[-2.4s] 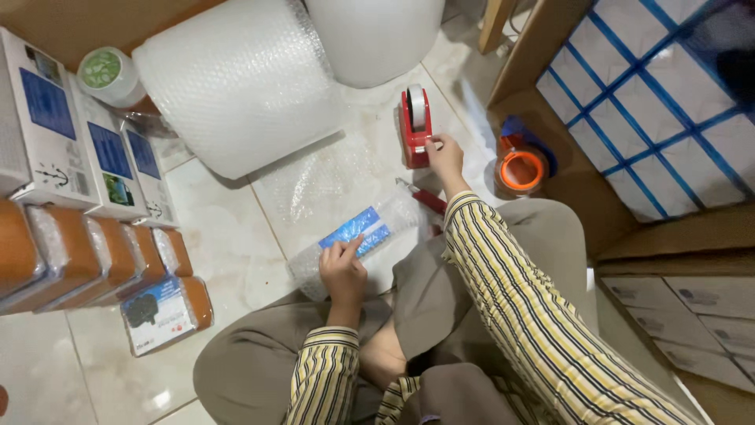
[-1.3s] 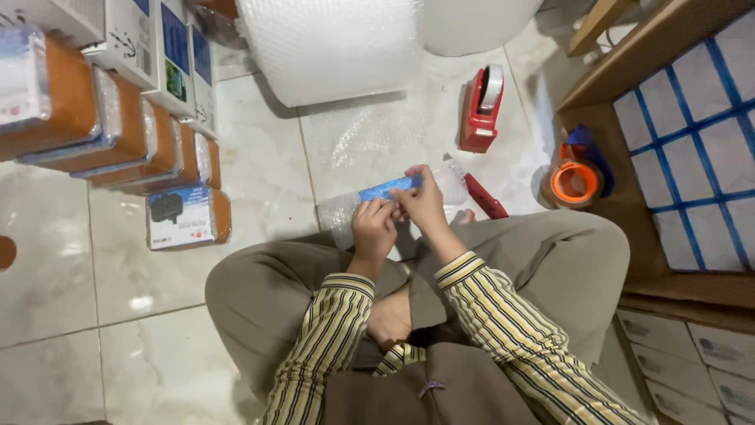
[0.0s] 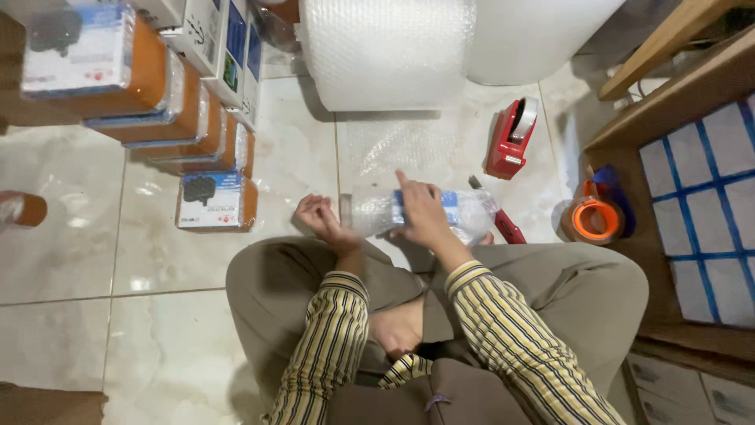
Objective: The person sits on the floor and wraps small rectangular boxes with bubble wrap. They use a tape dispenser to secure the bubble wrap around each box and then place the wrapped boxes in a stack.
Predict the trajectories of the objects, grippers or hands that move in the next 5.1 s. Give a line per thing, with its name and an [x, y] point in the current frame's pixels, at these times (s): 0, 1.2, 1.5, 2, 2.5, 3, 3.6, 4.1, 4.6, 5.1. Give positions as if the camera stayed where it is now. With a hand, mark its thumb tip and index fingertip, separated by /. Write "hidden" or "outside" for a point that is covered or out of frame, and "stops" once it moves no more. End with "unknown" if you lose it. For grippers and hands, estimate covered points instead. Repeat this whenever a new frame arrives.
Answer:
bubble-wrapped blue and white box: [422, 211] [407, 202] [407, 205] [410, 211] [412, 212] [412, 209] [417, 217] [417, 219] stops
left hand: [324, 204]/[312, 197] [412, 211]/[399, 181] [410, 208]/[400, 187] [407, 197]/[402, 195] [412, 202]/[409, 188] [410, 199]/[410, 181] [415, 221]/[420, 220] [424, 240]/[422, 214] [421, 243]/[424, 233] [421, 240]/[424, 229]
right hand: [394, 238]/[402, 171] [426, 201]/[431, 189] [427, 203]/[432, 195] [428, 194]/[428, 195] [432, 199]/[440, 187] [428, 207]/[419, 199] [421, 226]/[418, 221] [428, 232]/[429, 227] [516, 150]/[518, 153] [473, 176]/[472, 177]

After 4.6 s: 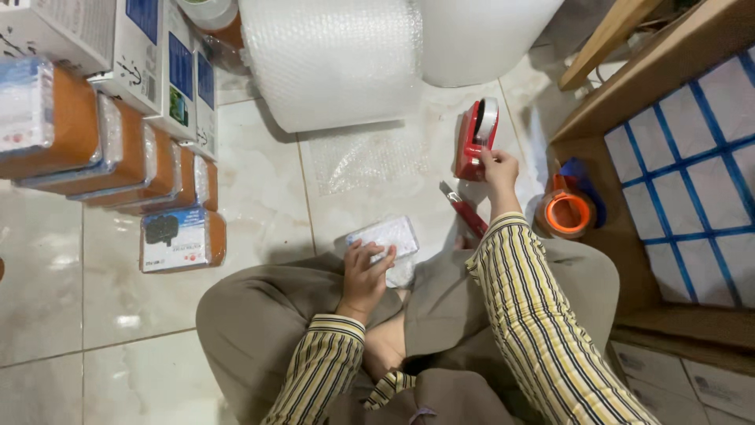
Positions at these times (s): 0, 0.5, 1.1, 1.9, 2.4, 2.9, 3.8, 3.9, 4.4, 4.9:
bubble-wrapped blue and white box: [382, 241] [382, 242] [383, 243] [384, 235] [389, 229] [393, 232] [398, 233] [403, 238] [379, 213] [382, 223]
left hand: [394, 262]/[396, 253] [394, 259]/[395, 248] [393, 263]/[373, 240] [385, 250]/[358, 216] [398, 260]/[339, 207] [397, 257]/[346, 211] [387, 256]/[367, 224] [389, 259]/[370, 225] [375, 226]/[354, 210] [384, 228]/[375, 220]
right hand: [483, 153]/[485, 156] [442, 185]/[442, 186] [390, 248]/[411, 261] [433, 213]/[421, 224] [415, 243]/[430, 189] [433, 211]/[435, 192] [443, 215]/[458, 172] [430, 220]/[449, 168] [399, 224]/[413, 194] [395, 221]/[403, 221]

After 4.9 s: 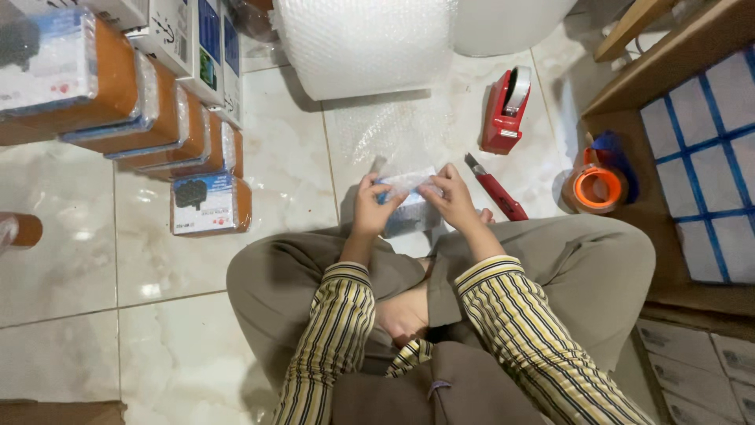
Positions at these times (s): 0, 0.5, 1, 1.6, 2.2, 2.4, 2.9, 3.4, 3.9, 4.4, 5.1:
bubble-wrapped blue and white box: [405, 192] [410, 204] [409, 207] [416, 210] [414, 213] [413, 213] [408, 212] [406, 210] [415, 209] [405, 205] [386, 192]
orange and blue tape gun: [600, 182] [600, 182] [600, 182] [600, 182] [600, 182] [600, 182] [600, 182] [600, 182] [600, 182] [604, 174] [445, 207]
left hand: [407, 198]/[397, 190] [408, 194]/[405, 180] [403, 189]/[407, 179] [414, 209]/[415, 188] [416, 228]/[428, 216] [418, 229]/[430, 219] [416, 226]/[427, 216] [418, 226]/[405, 224] [423, 222]/[409, 190] [398, 229]/[408, 183] [420, 243]/[426, 167]
right hand: [419, 190]/[426, 191] [423, 188]/[439, 170] [421, 189]/[423, 181] [433, 197]/[430, 198] [512, 130]/[514, 129] [511, 125]/[512, 131] [452, 165]/[450, 168] [417, 216]/[439, 222] [531, 178]/[539, 161] [611, 169]/[633, 168] [452, 226]/[426, 188]

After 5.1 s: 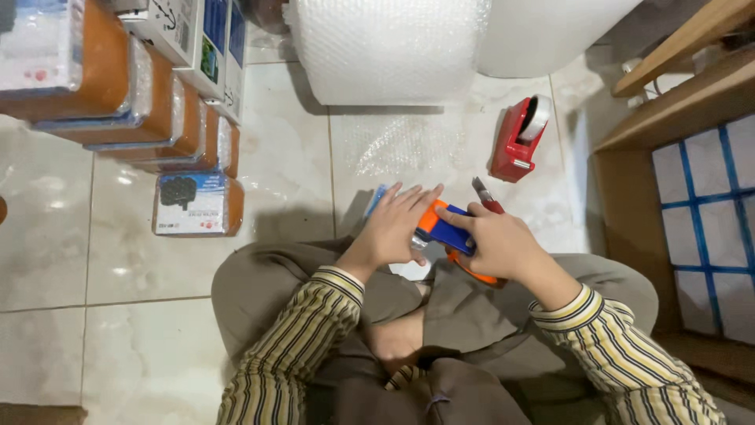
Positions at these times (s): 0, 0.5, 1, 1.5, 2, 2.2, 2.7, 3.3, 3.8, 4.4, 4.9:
bubble-wrapped blue and white box: [393, 213] [353, 199] [374, 208] [359, 202] [373, 207] [362, 195] [387, 200] [379, 196] [373, 196] [407, 218] [412, 211]
orange and blue tape gun: [458, 240] [418, 232] [415, 234] [419, 230] [425, 235] [421, 230] [441, 232] [431, 224] [581, 191] [605, 227] [605, 227]
left hand: [424, 269]/[439, 191] [337, 212]/[345, 164] [387, 243]/[398, 194] [386, 246]/[403, 196] [370, 227]/[374, 178] [359, 216]/[362, 167] [387, 224]/[400, 182] [379, 225]/[411, 184] [377, 209]/[346, 166] [382, 199]/[377, 182] [397, 219]/[353, 178]
right hand: [461, 258]/[437, 214] [429, 257]/[410, 216] [427, 260]/[407, 209] [432, 259]/[410, 213] [437, 263]/[417, 218] [433, 260]/[414, 216] [450, 261]/[428, 213] [441, 256]/[428, 220] [590, 202]/[583, 153] [578, 167]/[577, 147] [421, 212]/[451, 174]

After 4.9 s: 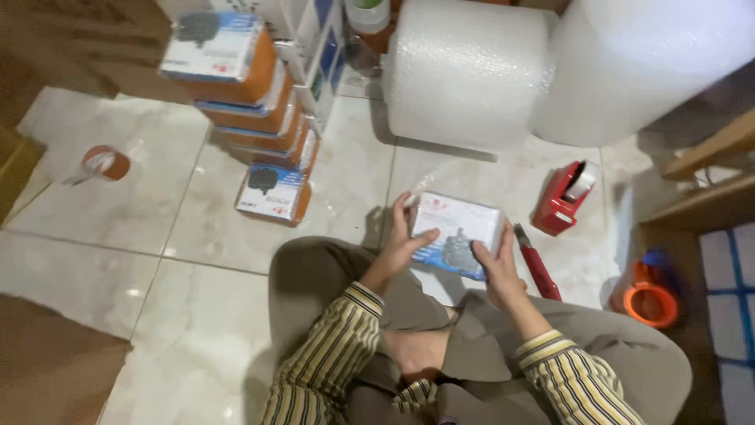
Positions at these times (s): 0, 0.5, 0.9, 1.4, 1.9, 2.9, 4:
bubble-wrapped blue and white box: [455, 235] [299, 192] [253, 183] [257, 178] stops
red utility knife: [536, 266] [536, 266] [536, 266] [536, 266] [536, 266] [531, 247] [566, 267]
bubble wrap sheet: [448, 175] [448, 175] [448, 175] [448, 175] [448, 175] [446, 178] [445, 213]
left hand: [445, 231]/[412, 193] [285, 194]/[254, 185] [226, 184]/[199, 184] [234, 185]/[218, 198] [250, 170]/[204, 181] [437, 190]/[439, 195] [432, 300]/[433, 310]
right hand: [465, 233]/[497, 209] [437, 277]/[432, 233] [434, 275]/[426, 238] [431, 273]/[423, 241] [479, 250]/[477, 227] [537, 240]/[547, 239] [506, 251]/[504, 240]

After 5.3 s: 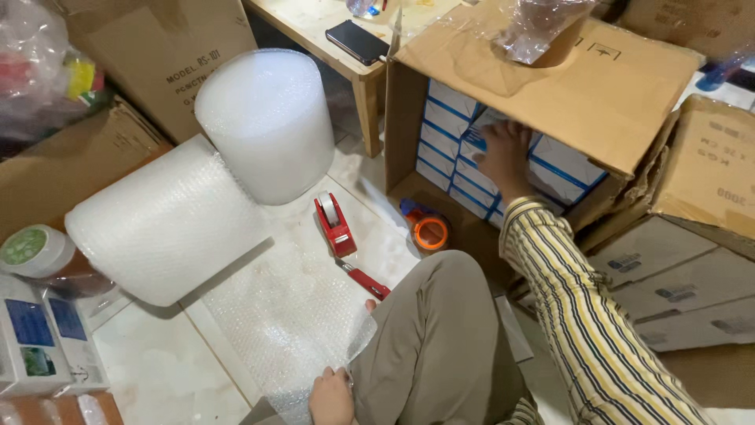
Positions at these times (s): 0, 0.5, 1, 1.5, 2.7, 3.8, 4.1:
blue and white water pump box: [493, 139] [495, 134] [493, 139] [367, 257] [277, 311] stops
bubble wrap sheet: [289, 319] [286, 319] [286, 323] [286, 324] [295, 338] [269, 307] [276, 294]
left hand: [350, 388]/[345, 381] [345, 388]/[344, 384] [347, 386]/[343, 386] [345, 375]/[340, 359] [354, 383]/[357, 380] [292, 340]/[292, 349] [255, 294]/[255, 293]
right hand: [478, 161]/[484, 134] [481, 157]/[503, 115] [481, 155]/[497, 123] [372, 280]/[355, 231] [291, 345]/[258, 309] [320, 325]/[316, 324] [285, 278]/[282, 276]

